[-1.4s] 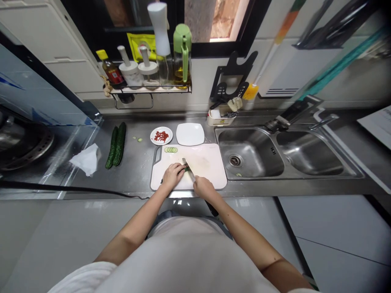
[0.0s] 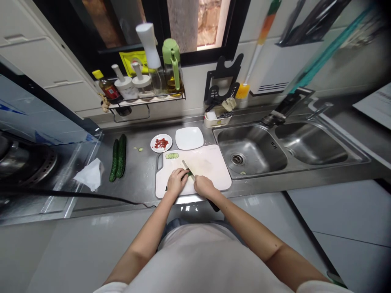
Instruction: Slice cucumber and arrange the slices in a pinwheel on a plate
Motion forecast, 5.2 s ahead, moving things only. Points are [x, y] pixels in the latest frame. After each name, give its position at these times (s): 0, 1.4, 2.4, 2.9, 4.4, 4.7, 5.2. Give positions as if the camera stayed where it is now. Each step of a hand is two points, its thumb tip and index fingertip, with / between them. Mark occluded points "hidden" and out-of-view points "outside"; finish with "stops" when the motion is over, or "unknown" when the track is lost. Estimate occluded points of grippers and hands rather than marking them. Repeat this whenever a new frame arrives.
kitchen knife with black handle: [192, 175] [192, 176] [192, 174] [193, 176] [193, 176] [198, 175] [200, 176]
left hand: [187, 175]/[189, 171] [187, 175]/[189, 172] [187, 175]/[189, 171] [187, 175]/[189, 172] [187, 175]/[189, 171] [187, 175]/[188, 171] [177, 168]/[179, 165]
right hand: [197, 182]/[195, 181] [197, 183]/[196, 183] [195, 181]/[194, 180] [197, 183]/[196, 182] [197, 181]/[196, 181] [204, 182]/[203, 182] [210, 183]/[209, 175]

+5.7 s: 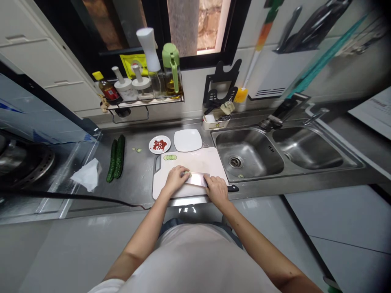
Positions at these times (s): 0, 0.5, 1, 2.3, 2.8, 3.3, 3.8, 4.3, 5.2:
kitchen knife with black handle: [200, 180] [201, 180] [202, 179] [202, 177] [202, 177] [200, 172] [197, 169] [190, 173] [191, 176]
thin cucumber slice: [188, 173] [178, 167] [175, 158] stops
left hand: [189, 173]/[190, 172] [176, 164]/[176, 164] [174, 157]/[174, 155] [176, 158]/[175, 155] [175, 159]/[174, 156] [174, 170]/[174, 167] [181, 175]/[181, 172] [184, 176]/[185, 173] [184, 176]/[185, 173]
right hand: [207, 186]/[205, 176] [211, 186]/[209, 179] [212, 186]/[210, 179] [213, 186]/[210, 181] [211, 182]/[210, 180] [209, 179]/[208, 178] [200, 177]/[200, 178] [195, 180]/[194, 180] [197, 185]/[195, 185]

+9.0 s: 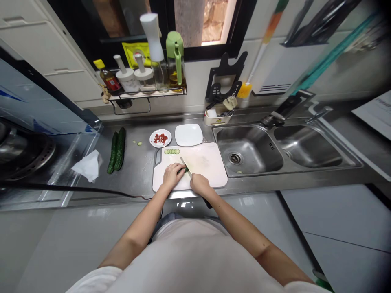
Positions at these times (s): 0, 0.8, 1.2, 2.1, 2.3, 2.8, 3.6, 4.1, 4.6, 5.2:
kitchen knife with black handle: [189, 173] [191, 174] [188, 170] [189, 171] [191, 173] [193, 178] [190, 172] [197, 169] [199, 169] [203, 173]
left hand: [184, 169]/[186, 167] [184, 169]/[186, 167] [184, 169]/[186, 168] [184, 169]/[186, 167] [184, 170]/[186, 167] [185, 170]/[186, 167] [185, 170]/[186, 168] [183, 168]/[183, 166] [182, 161]/[182, 158] [193, 167]/[194, 165]
right hand: [193, 180]/[192, 179] [195, 182]/[194, 182] [192, 177]/[191, 176] [193, 178]/[192, 177] [195, 180]/[193, 179] [198, 186]/[197, 186] [195, 179]/[194, 178] [202, 176]/[202, 175] [207, 176]/[206, 167] [211, 179]/[210, 170]

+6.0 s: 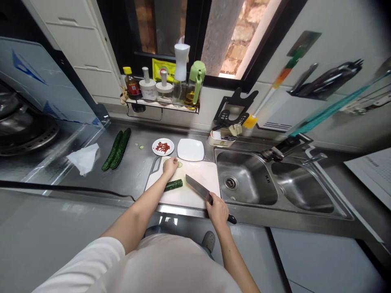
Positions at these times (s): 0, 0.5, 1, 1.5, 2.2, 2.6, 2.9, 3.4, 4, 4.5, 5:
kitchen knife with black handle: [201, 190] [200, 189] [200, 189] [200, 190] [201, 182] [198, 183] [194, 184] [187, 183] [186, 183] [186, 188] [186, 188]
left hand: [178, 163]/[177, 161] [179, 165]/[178, 163] [179, 165]/[179, 164] [178, 164]/[178, 166] [177, 178]/[178, 177] [179, 183]/[179, 180] stops
right hand: [210, 200]/[209, 193] [208, 199]/[208, 193] [208, 199]/[207, 194] [207, 197]/[207, 194] [204, 192]/[202, 192] [199, 191]/[197, 195] [195, 192]/[193, 194] [189, 192]/[189, 192] [188, 192]/[188, 192] [190, 199]/[189, 200] [190, 199]/[188, 199]

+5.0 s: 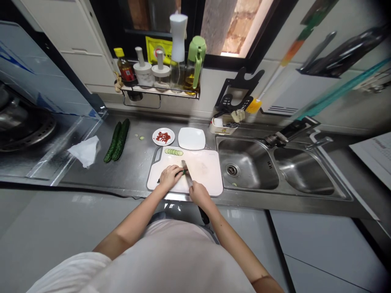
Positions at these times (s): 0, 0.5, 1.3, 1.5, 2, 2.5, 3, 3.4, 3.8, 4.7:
right hand: [193, 187]/[191, 187] [191, 186]/[190, 185] [189, 182]/[189, 181] [192, 188]/[191, 188] [187, 177]/[186, 175] [193, 190]/[191, 190] [190, 184]/[189, 184] [193, 191]/[192, 191] [189, 184]/[188, 183] [188, 182]/[187, 181]

